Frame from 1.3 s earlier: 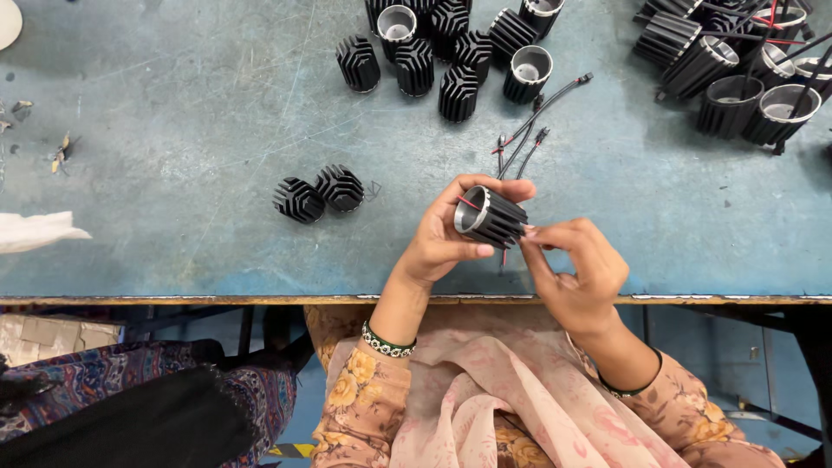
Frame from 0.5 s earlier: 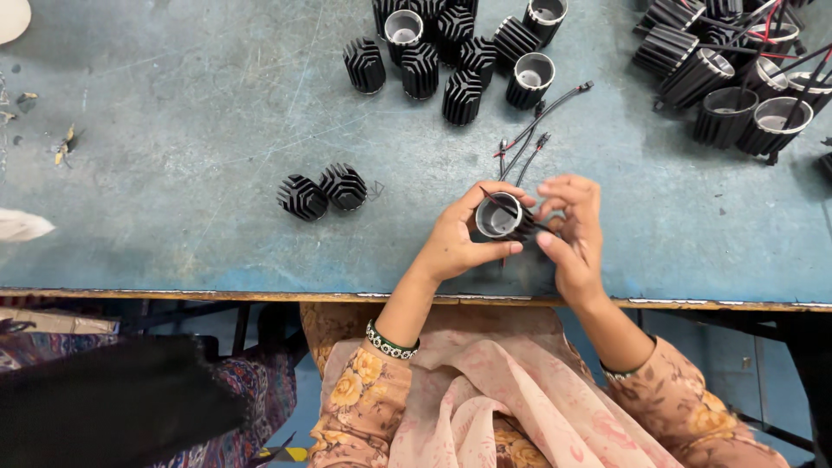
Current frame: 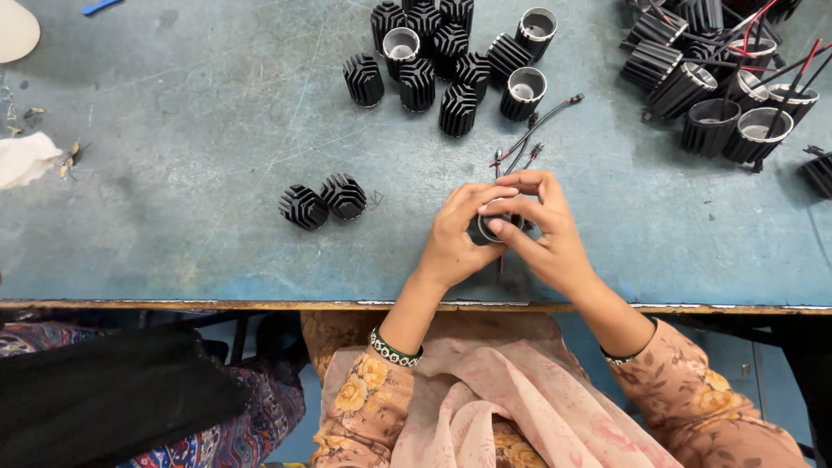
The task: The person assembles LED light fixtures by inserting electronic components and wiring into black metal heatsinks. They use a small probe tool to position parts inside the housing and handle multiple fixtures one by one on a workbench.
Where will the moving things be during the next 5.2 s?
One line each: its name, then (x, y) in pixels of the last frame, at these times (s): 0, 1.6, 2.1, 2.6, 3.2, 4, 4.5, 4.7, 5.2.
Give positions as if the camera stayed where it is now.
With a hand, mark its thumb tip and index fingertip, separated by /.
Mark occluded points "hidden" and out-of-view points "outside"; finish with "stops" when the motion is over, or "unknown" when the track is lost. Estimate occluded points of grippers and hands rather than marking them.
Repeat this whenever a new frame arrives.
black finned heatsink: (499, 222) outside outside outside outside outside hidden hidden hidden
black finned heatsink: (523, 94) (523, 94) (523, 94) (518, 92) (465, 179) (429, 184) (415, 182) (415, 183) (412, 193)
black and red connector wire: hidden (831, 34) outside outside outside hidden hidden hidden hidden
black and red connector wire: (526, 165) (526, 165) (526, 165) (526, 165) (526, 165) (619, 162) (521, 234) (510, 249) (494, 242)
left hand: (508, 239)/(508, 192) (511, 208)/(507, 183) (508, 206)/(505, 183) (496, 211)/(495, 189) (472, 198)/(457, 170) (410, 193)/(437, 171) (388, 194)/(430, 176) stops
right hand: (493, 228)/(489, 207) outside unknown

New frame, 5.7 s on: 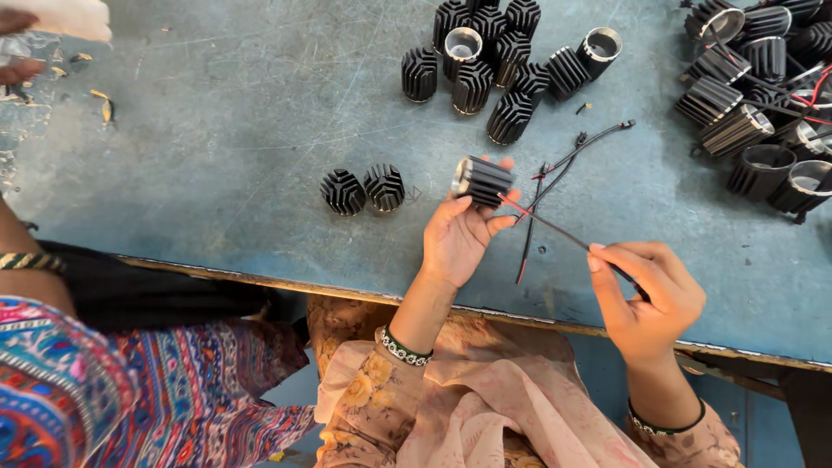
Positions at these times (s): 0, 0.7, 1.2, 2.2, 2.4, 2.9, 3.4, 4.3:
black finned heatsink: (482, 182) (489, 185) (490, 186) (496, 194) (498, 195) (502, 201) (524, 213) (502, 198)
black and red connector wire: (569, 237) (580, 244) (580, 243) (572, 247) (573, 247) (559, 244) (550, 238) (527, 198)
left hand: (464, 194)/(490, 162) (467, 191)/(512, 186) (472, 193)/(514, 188) (483, 207)/(518, 189) (484, 209)/(519, 188) (490, 215)/(521, 192) (525, 239)/(533, 201) (527, 221)/(508, 179)
right hand: (596, 255)/(605, 248) (612, 263)/(621, 258) (614, 265)/(623, 259) (593, 266)/(602, 265) (593, 268)/(602, 266) (583, 258)/(580, 260) (559, 252)/(569, 247) (547, 228)/(551, 213)

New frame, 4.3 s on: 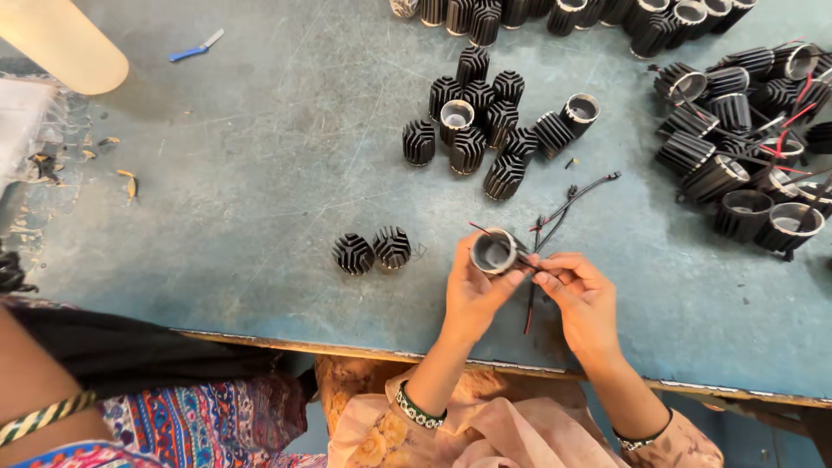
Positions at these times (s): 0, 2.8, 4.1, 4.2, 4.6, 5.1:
black finned heatsink: (495, 252) outside stops
black finned heatsink: (578, 114) (578, 114) (610, 106) (617, 131) (565, 221) (516, 259)
black and red connector wire: (517, 255) outside stops
left hand: (520, 275)/(499, 237) (553, 271)/(547, 247) (543, 273)/(537, 254) (546, 275)/(539, 257) (556, 286)/(523, 232) (496, 266)/(510, 244)
right hand: (541, 278)/(544, 263) outside (630, 120)/(614, 121) (634, 125)/(613, 119) (573, 250)/(576, 198) (597, 240)/(595, 207)

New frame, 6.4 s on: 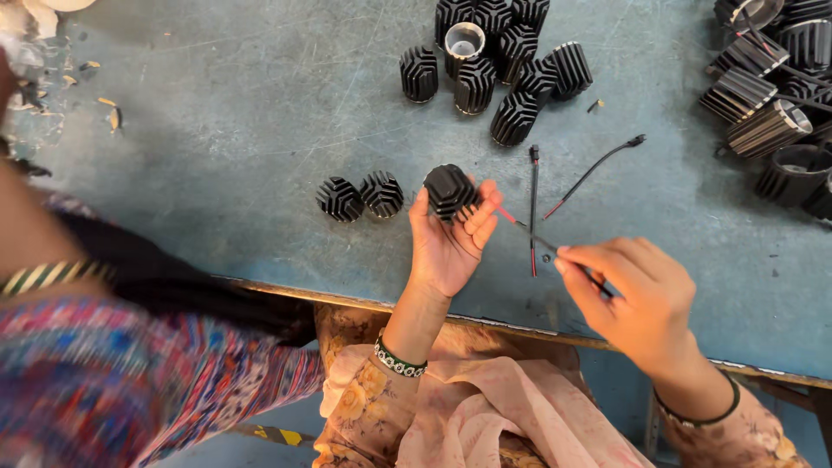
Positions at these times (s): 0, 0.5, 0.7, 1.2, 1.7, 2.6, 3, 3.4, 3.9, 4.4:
black finned heatsink: (451, 191) (462, 196) (457, 193) (461, 188) (465, 192) (462, 190) (468, 193) (469, 195) (474, 200) (492, 214)
black and red connector wire: (546, 244) (532, 252) (535, 255) (526, 261) (532, 261) (531, 258) (529, 259) (530, 261) (527, 259) (529, 248)
left hand: (421, 188)/(469, 180) (441, 194)/(475, 178) (431, 183)/(474, 167) (431, 186)/(479, 163) (445, 191)/(476, 170) (436, 189)/(477, 170) (441, 198)/(481, 171) (444, 208)/(479, 170) (452, 212)/(484, 172) (485, 235)/(495, 181)
right hand: (565, 257)/(569, 252) (550, 269)/(555, 260) (559, 275)/(557, 258) (545, 279)/(546, 264) (549, 277)/(548, 264) (550, 277)/(550, 265) (545, 276)/(546, 262) (544, 277)/(545, 262) (544, 278)/(544, 264) (532, 255)/(542, 242)

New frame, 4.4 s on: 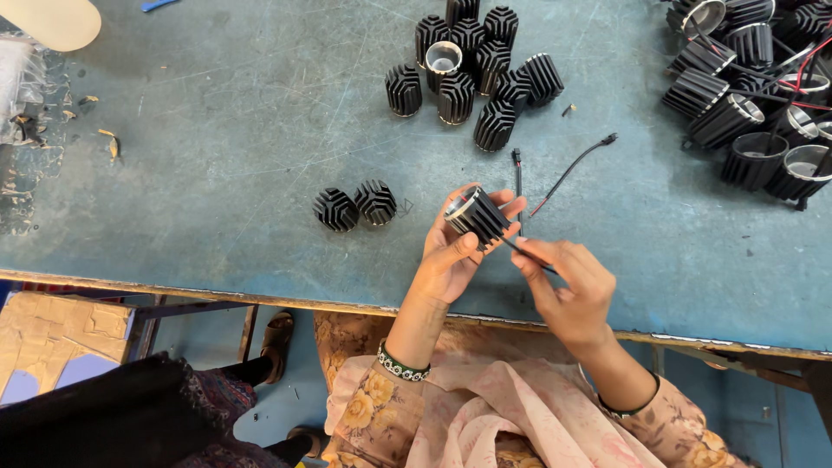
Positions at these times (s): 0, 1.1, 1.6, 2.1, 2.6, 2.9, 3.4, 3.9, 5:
black finned heatsink: (477, 217) (479, 214) (498, 221) (508, 251) (577, 236) (708, 200) (649, 63) (628, 34) (628, 34)
black finned heatsink: (541, 78) (541, 78) (541, 78) (541, 78) (541, 78) (541, 78) (541, 78) (541, 78) (558, 70)
black and red connector wire: (515, 248) (507, 232) (503, 226) (494, 255) (602, 223) (802, 171) (710, 28) outside outside
black and red connector wire: (571, 168) (571, 168) (571, 168) (571, 168) (571, 168) (571, 168) (571, 168) (571, 168) (585, 22)
left hand: (471, 237)/(479, 187) (487, 235)/(480, 186) (514, 251)/(502, 200) (529, 277)/(518, 222) (540, 272)/(515, 200) (530, 245)/(525, 212) (528, 243)/(525, 214) (523, 240)/(522, 214) (514, 240)/(515, 216)
right hand: (519, 255)/(526, 242) (527, 258)/(538, 237) (524, 256)/(541, 240) (534, 237)/(536, 232) (644, 216)/(650, 226) (791, 163)/(787, 177) (712, 20)/(712, 26) (695, 45)/(717, 30) (562, 57)/(577, 87)

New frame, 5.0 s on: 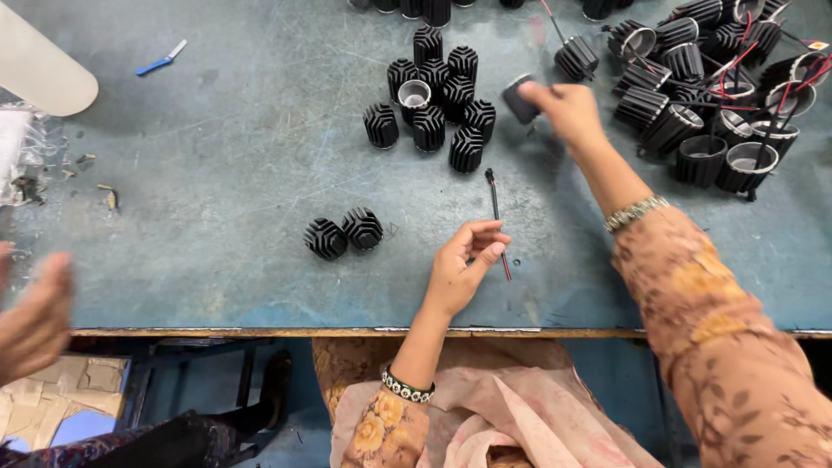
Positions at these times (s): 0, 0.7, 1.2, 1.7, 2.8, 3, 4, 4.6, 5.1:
black finned heatsink: (523, 99) (472, 224) (425, 226) (437, 230) (456, 232) (455, 231) (459, 231) (472, 237) (474, 236)
black and red connector wire: (541, 58) (510, 199) (504, 270) (516, 263) (521, 255) (521, 253) (528, 246) (514, 255) (510, 254)
left hand: (498, 248)/(497, 227) (451, 230)/(452, 206) (396, 233)/(435, 210) (418, 241)/(439, 214) (450, 244)/(451, 213) (450, 244)/(451, 214) (455, 244)/(455, 215) (479, 253)/(467, 220) (485, 251)/(469, 220)
right hand: (525, 88)/(541, 112) (523, 225)/(502, 223) (522, 280)/(527, 271) (530, 271)/(536, 262) (535, 260)/(539, 260) (535, 259)/(541, 261) (541, 248)/(548, 254) (515, 262)/(523, 252) (515, 257)/(520, 252)

